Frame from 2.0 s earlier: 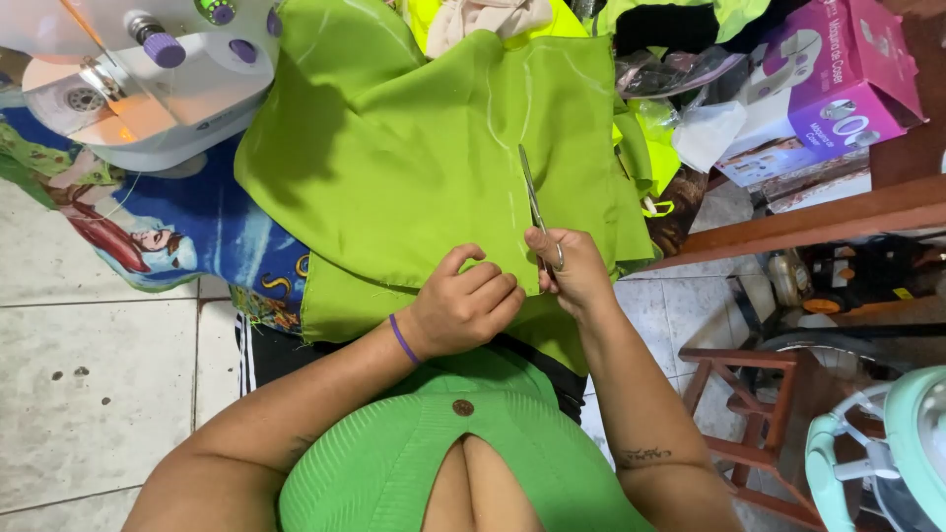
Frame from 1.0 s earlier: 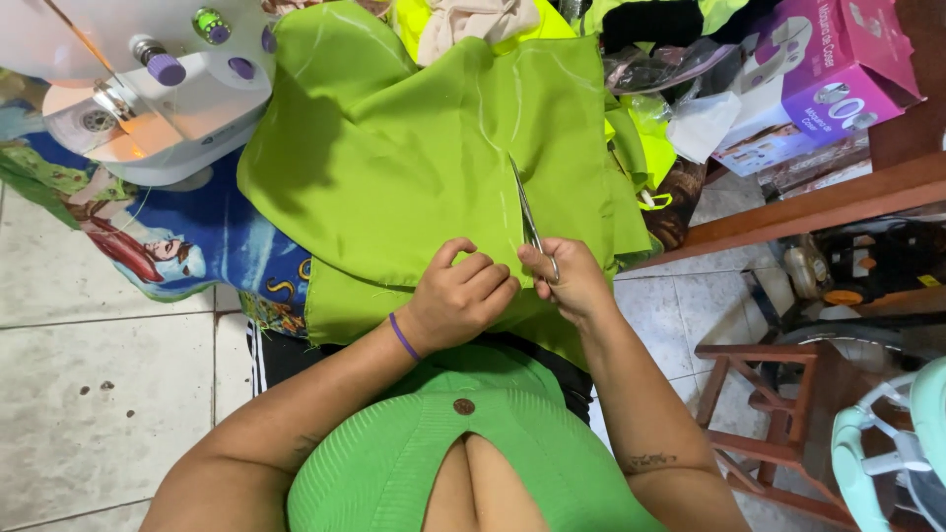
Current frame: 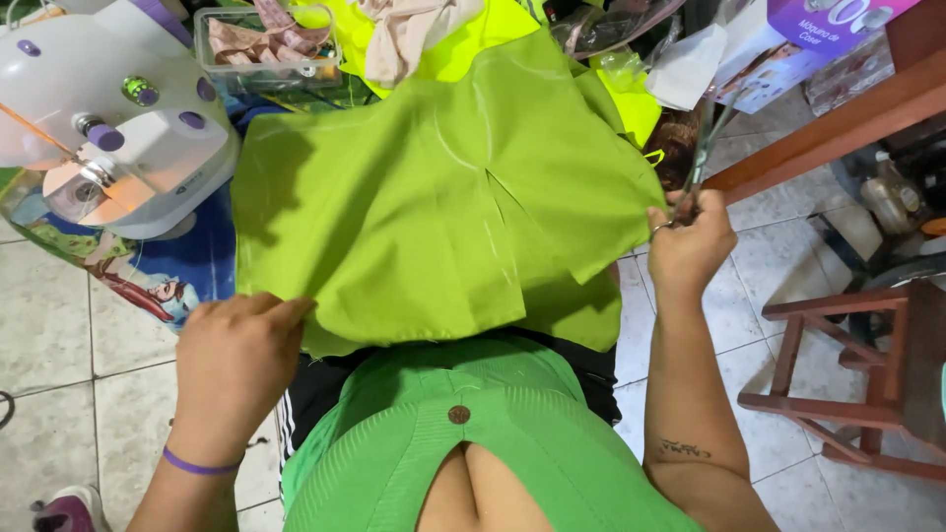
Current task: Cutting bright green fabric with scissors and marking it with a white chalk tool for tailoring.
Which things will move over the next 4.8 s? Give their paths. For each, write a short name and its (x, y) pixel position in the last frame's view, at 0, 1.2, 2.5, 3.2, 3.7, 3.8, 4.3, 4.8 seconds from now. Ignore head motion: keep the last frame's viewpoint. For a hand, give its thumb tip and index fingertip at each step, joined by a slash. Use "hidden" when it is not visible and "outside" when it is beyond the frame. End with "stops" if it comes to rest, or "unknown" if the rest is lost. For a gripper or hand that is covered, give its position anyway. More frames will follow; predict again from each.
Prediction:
metal scissors: (695, 170) (514, 236) (492, 196) (496, 201) (498, 203) (498, 201) (496, 178) (502, 181)
large green chalk-marked fabric: (436, 207) (410, 199) (424, 214) stops
left hand: (294, 317)/(307, 312) (468, 274)/(457, 269) (467, 100)/(471, 94) (461, 91)/(474, 67) stops
right hand: (650, 210)/(673, 201) (508, 254)/(505, 278) (478, 220)/(483, 241) (478, 233)/(483, 245) (476, 240)/(486, 245) (480, 232)/(488, 244) (483, 204)/(491, 226) (488, 210)/(495, 221)

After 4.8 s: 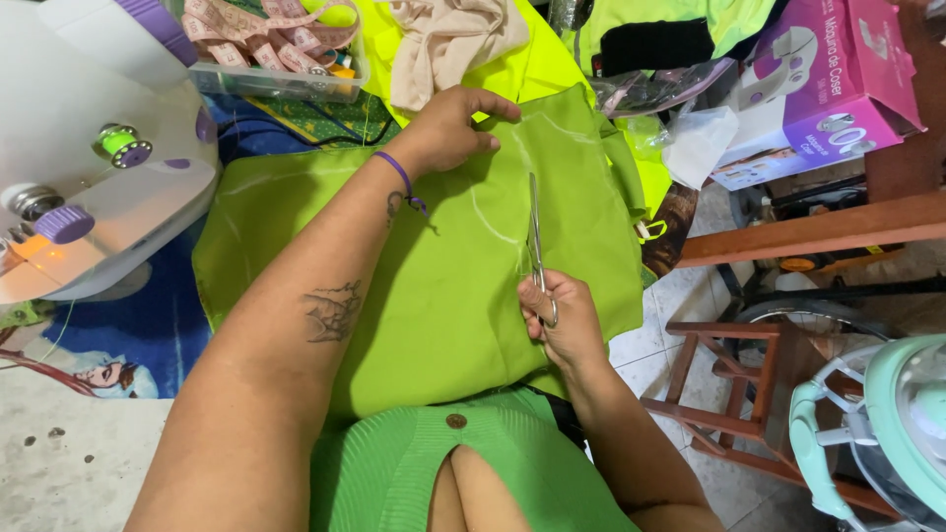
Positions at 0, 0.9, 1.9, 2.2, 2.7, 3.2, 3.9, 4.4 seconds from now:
metal scissors: (537, 251) (543, 233) (559, 265) (552, 271) (550, 246) (539, 218) (541, 215) (545, 214)
right hand: (519, 281)/(521, 291) (531, 264)/(534, 279) (548, 306)/(549, 314) (543, 317)/(546, 325) (537, 291)/(540, 298) (525, 261)/(529, 269) (525, 268)/(535, 268) (533, 267)/(546, 265)

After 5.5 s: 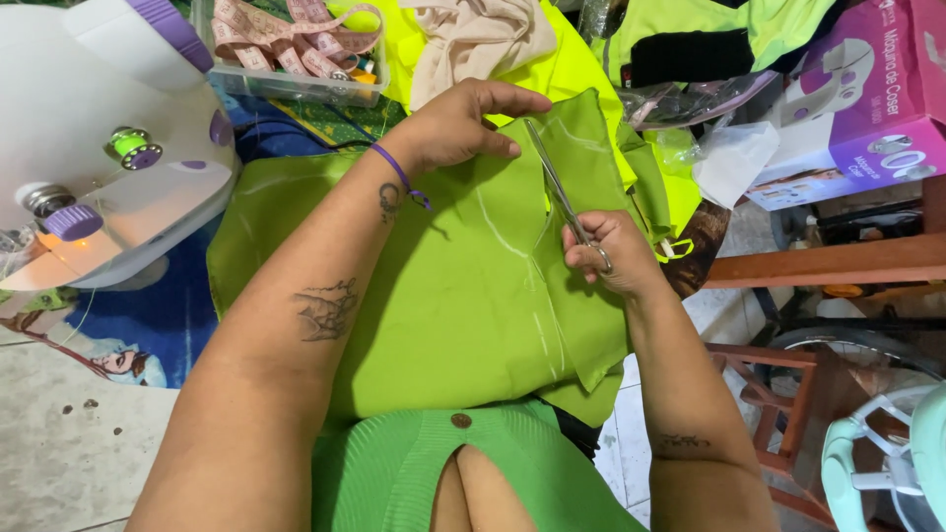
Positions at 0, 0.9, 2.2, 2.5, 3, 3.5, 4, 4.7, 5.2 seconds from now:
metal scissors: (563, 197) (561, 193) (598, 212) (675, 271) (714, 283) (737, 145) (516, 396) (455, 404) (444, 390)
large green chalk-marked fabric: (443, 276) (441, 276) (443, 275) (345, 311) stops
smaller green fabric panel: hidden hidden hidden (593, 245) (607, 265) (572, 264) (530, 281) (537, 298) (530, 297)
left hand: (516, 155)/(549, 104) (514, 165)/(545, 115) (509, 168)/(538, 119) (530, 152)/(554, 108) (565, 161)/(587, 128) (434, 326)/(434, 302) (395, 369)/(407, 338) (396, 372)/(409, 369) (395, 374)/(407, 373)
right hand: (564, 259)/(568, 251) (563, 252)/(567, 243) (583, 277)/(588, 265) (628, 302)/(672, 306) (668, 305)/(691, 302) (689, 187)/(724, 187) (537, 480)/(518, 434) (465, 456)/(456, 456) (453, 442)/(451, 446)

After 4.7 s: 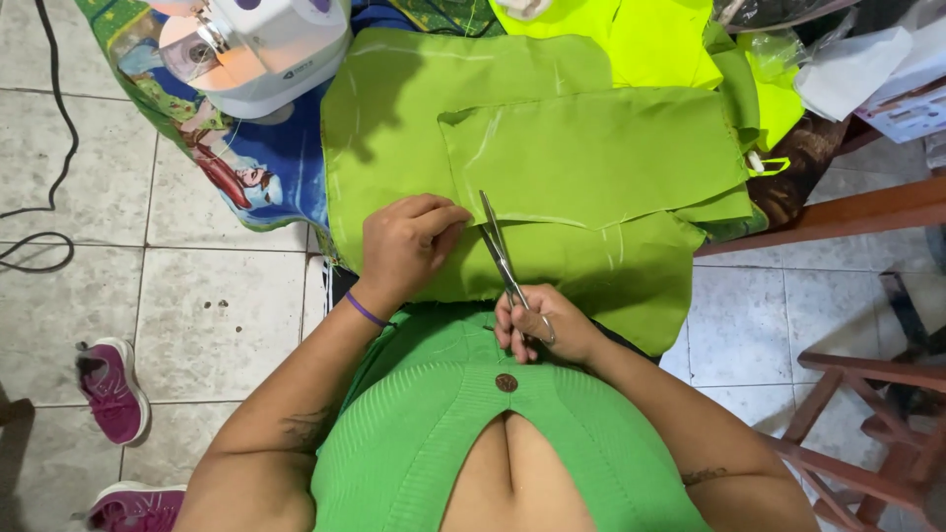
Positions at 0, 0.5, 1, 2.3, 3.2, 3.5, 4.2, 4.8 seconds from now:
metal scissors: (507, 269) (498, 254) (500, 253) (499, 252) (493, 232) (492, 234) (713, 203) (767, 34)
left hand: (456, 220)/(468, 218) (455, 222)/(466, 221) (455, 222)/(465, 224) (459, 222)/(467, 224) (455, 222)/(464, 225) (454, 221)/(465, 225) (446, 207)/(449, 204) (431, 186)/(433, 181)
right hand: (510, 308)/(504, 326) (501, 294)/(500, 314) (501, 295)/(504, 315) (489, 287)/(501, 314) (481, 258)/(497, 289) (478, 268)/(495, 291) (647, 249)/(687, 251) (723, 58)/(756, 68)

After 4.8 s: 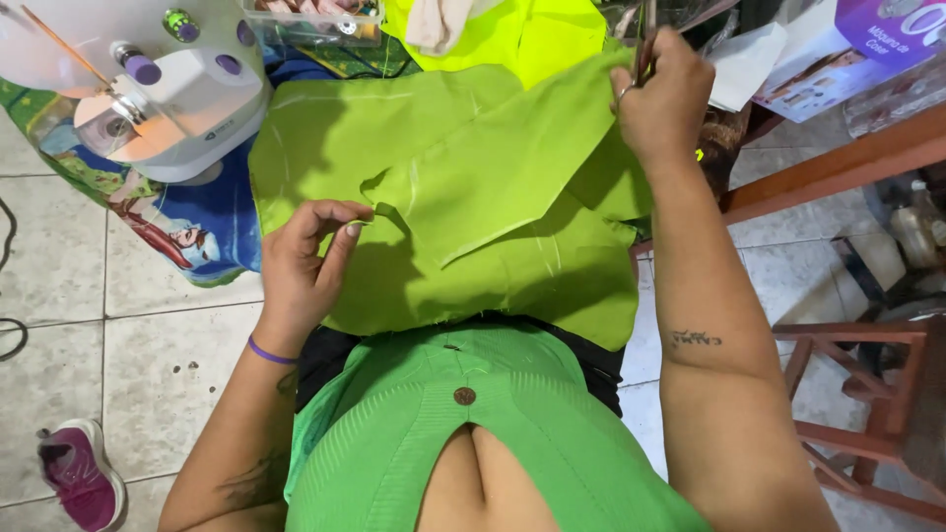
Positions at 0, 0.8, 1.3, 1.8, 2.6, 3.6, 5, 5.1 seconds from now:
metal scissors: (645, 44) (553, 150) (494, 309) (472, 303) (465, 272) (462, 270) (460, 241) (458, 239)
smaller green fabric panel: (510, 160) (489, 140) stops
left hand: (353, 222)/(354, 217) (441, 305)/(449, 271) (433, 285)/(430, 265) (410, 247)/(419, 238) (420, 239)/(427, 245) (419, 239)/(425, 246) (408, 241)/(415, 247) (405, 241)/(414, 246)
right hand: (614, 69)/(641, 75) (533, 212)/(536, 218) (519, 339)/(519, 372) (479, 347)/(485, 363) (465, 298)/(462, 333) (451, 308)/(462, 329) (474, 265)/(487, 298) (472, 260)/(485, 295)

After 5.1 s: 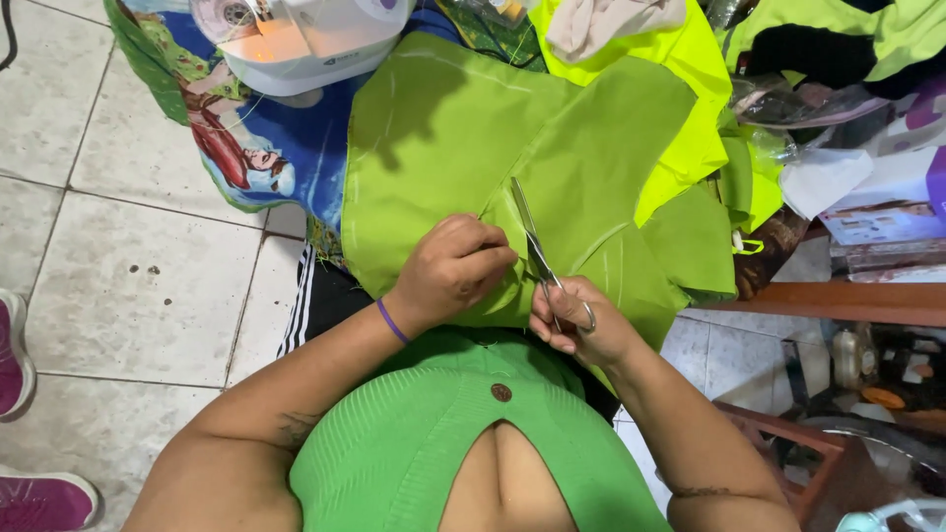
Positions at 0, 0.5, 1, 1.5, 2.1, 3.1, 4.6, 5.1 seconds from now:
metal scissors: (540, 257) (538, 253) (543, 248) (544, 237) (540, 216) (695, 256) (658, 275) (618, 290)
smaller green fabric panel: (594, 166) (594, 164) (595, 166) (594, 165) (591, 170) (591, 170) (530, 305) (524, 230)
small green fabric scrap: hidden hidden hidden (502, 223) (499, 222) (528, 19) (579, 112) hidden
left hand: (506, 249)/(512, 256) (506, 251)/(511, 257) (506, 255)/(510, 258) (501, 252)/(506, 255) (497, 252)/(500, 253) (529, 60)/(531, 76) (493, 242)/(519, 222) (589, 119)/(609, 112)
right hand: (552, 285)/(544, 319) (542, 289)/(549, 317) (545, 302)/(557, 315) (564, 285)/(566, 300) (562, 267)/(572, 277) (641, 293)/(662, 288) (593, 340)/(627, 319) (566, 323)/(582, 326)

